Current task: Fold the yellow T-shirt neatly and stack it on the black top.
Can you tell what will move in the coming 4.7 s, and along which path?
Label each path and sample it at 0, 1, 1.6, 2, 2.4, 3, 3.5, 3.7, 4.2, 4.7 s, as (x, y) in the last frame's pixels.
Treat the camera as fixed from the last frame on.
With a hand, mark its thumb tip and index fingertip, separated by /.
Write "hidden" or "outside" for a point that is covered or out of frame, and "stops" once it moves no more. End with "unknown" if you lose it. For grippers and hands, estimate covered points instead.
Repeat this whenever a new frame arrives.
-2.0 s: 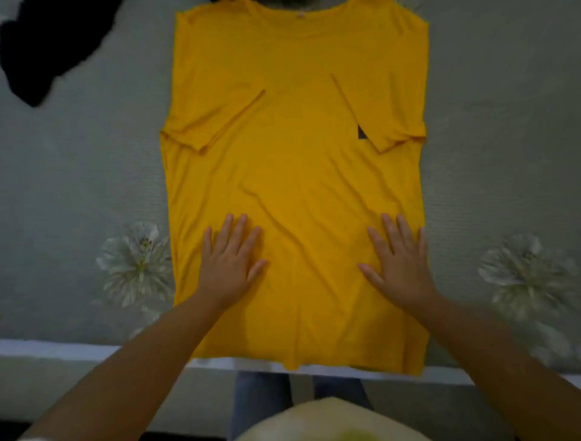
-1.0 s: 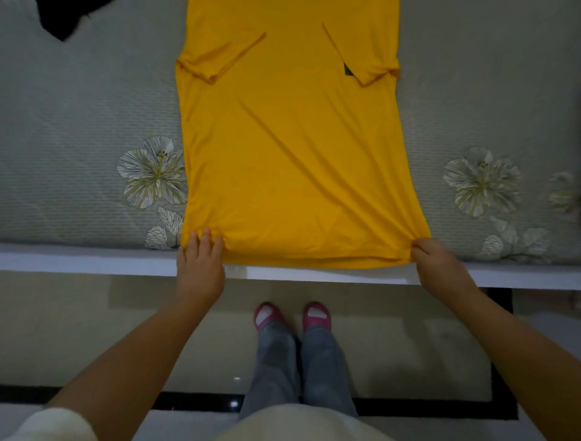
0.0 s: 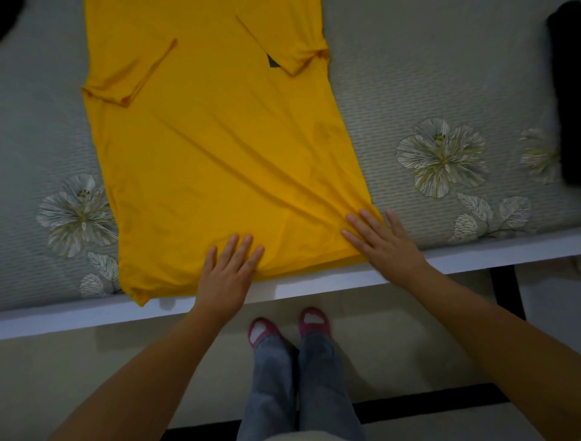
yellow T-shirt: (222, 127) (213, 130) (207, 132) (201, 134) (207, 129) (199, 191) (210, 137) (217, 119) (223, 101) (203, 72)
left hand: (252, 273)/(254, 253) (239, 262)/(221, 253) (210, 267)/(217, 265) (225, 266)/(200, 250) (132, 259)/(132, 257) (104, 344)/(103, 290) (80, 108)/(45, 81) (77, 35)/(50, 37) (119, 17)/(102, 23) (170, 49)/(183, 74)
right hand: (373, 242)/(347, 224) (345, 187)/(341, 186) (307, 231)/(308, 187) (333, 254)/(338, 223) (327, 257)/(341, 228) (313, 224)/(349, 238) (284, 20)/(324, 62) outside outside outside/(240, 29)

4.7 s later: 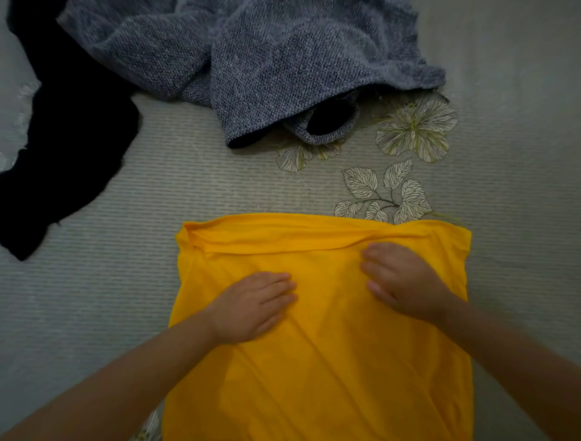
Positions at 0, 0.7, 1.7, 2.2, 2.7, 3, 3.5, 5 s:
yellow T-shirt: (322, 336) (322, 326) (323, 347) (327, 360) (318, 348) (326, 352) (365, 358) (246, 363)
left hand: (289, 301)/(286, 296) (226, 358)/(208, 331) (146, 430)/(142, 438) outside/(188, 406) outside/(326, 391) outside/(326, 392) (373, 428)/(355, 388) (193, 316)/(225, 272)
right hand: (362, 266)/(365, 260) (391, 380)/(397, 352) (506, 438)/(507, 439) outside outside outside outside outside

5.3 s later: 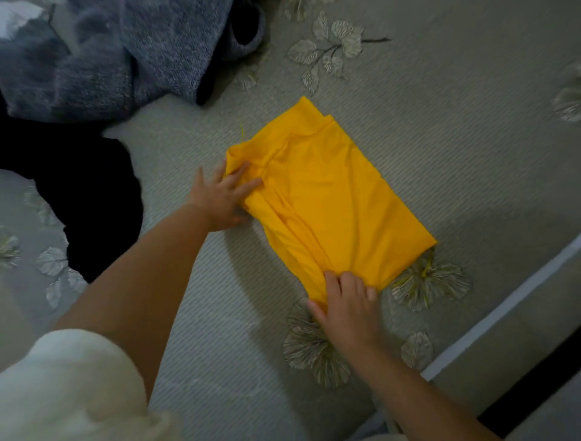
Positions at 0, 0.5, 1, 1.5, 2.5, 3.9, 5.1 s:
yellow T-shirt: (327, 202) (315, 209) (320, 194) (324, 223) outside outside outside
left hand: (251, 217)/(258, 172) (267, 258)/(282, 216) (278, 233)/(282, 212) (304, 240)/(293, 215) outside outside outside
right hand: (308, 310)/(332, 282) (282, 319)/(303, 269) (313, 282)/(325, 253) (371, 238)/(371, 221) outside outside outside

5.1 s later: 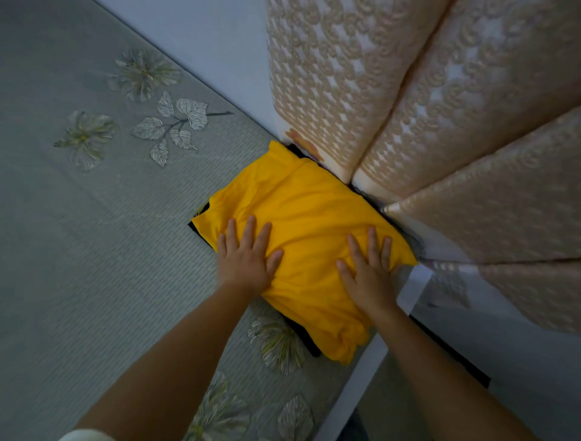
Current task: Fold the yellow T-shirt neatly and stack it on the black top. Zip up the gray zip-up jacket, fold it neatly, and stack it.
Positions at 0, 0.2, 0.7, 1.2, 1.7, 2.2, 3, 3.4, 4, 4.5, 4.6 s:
yellow T-shirt: (304, 241) (307, 241) (314, 212) stops
left hand: (284, 252)/(267, 220) (280, 244)/(266, 215) outside unknown
right hand: (336, 260)/(349, 232) (341, 251)/(348, 224) outside/(116, 364) unknown

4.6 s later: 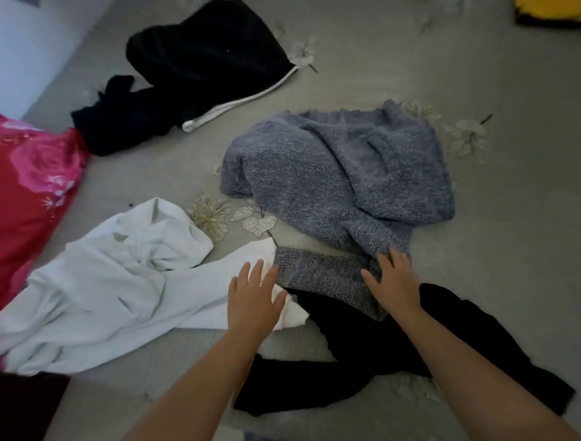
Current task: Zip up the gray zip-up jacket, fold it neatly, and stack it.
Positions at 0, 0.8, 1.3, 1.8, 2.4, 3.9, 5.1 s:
gray zip-up jacket: (340, 182) (328, 184) (330, 211) (348, 188) (365, 191) outside (339, 284)
left hand: (284, 286)/(274, 257) (371, 255)/(376, 236) (321, 303)/(327, 273) (327, 185)/(319, 196) (366, 237)/(365, 202) unknown
right hand: (363, 267)/(377, 249) (396, 313)/(400, 295) (369, 332)/(375, 333) (489, 230)/(492, 228) (432, 249)/(440, 238) unknown

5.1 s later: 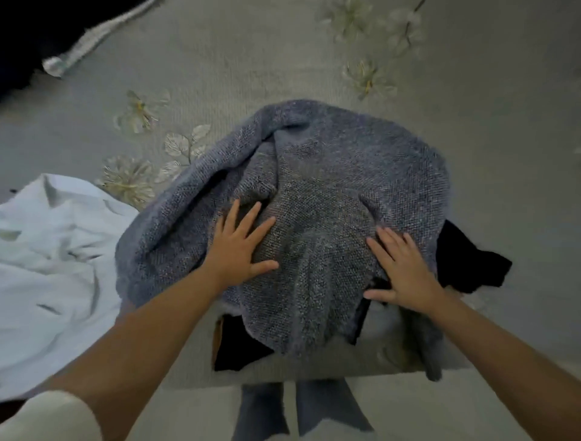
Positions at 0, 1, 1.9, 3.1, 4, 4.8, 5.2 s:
gray zip-up jacket: (295, 223) (340, 203) (329, 191) hidden (530, 213) (453, 214) (565, 267)
left hand: (280, 264)/(272, 216) (323, 95)/(306, 47) (299, 129)/(288, 128) unknown
right hand: (357, 276)/(374, 246) (418, 108)/(444, 71) (385, 116)/(394, 123) unknown

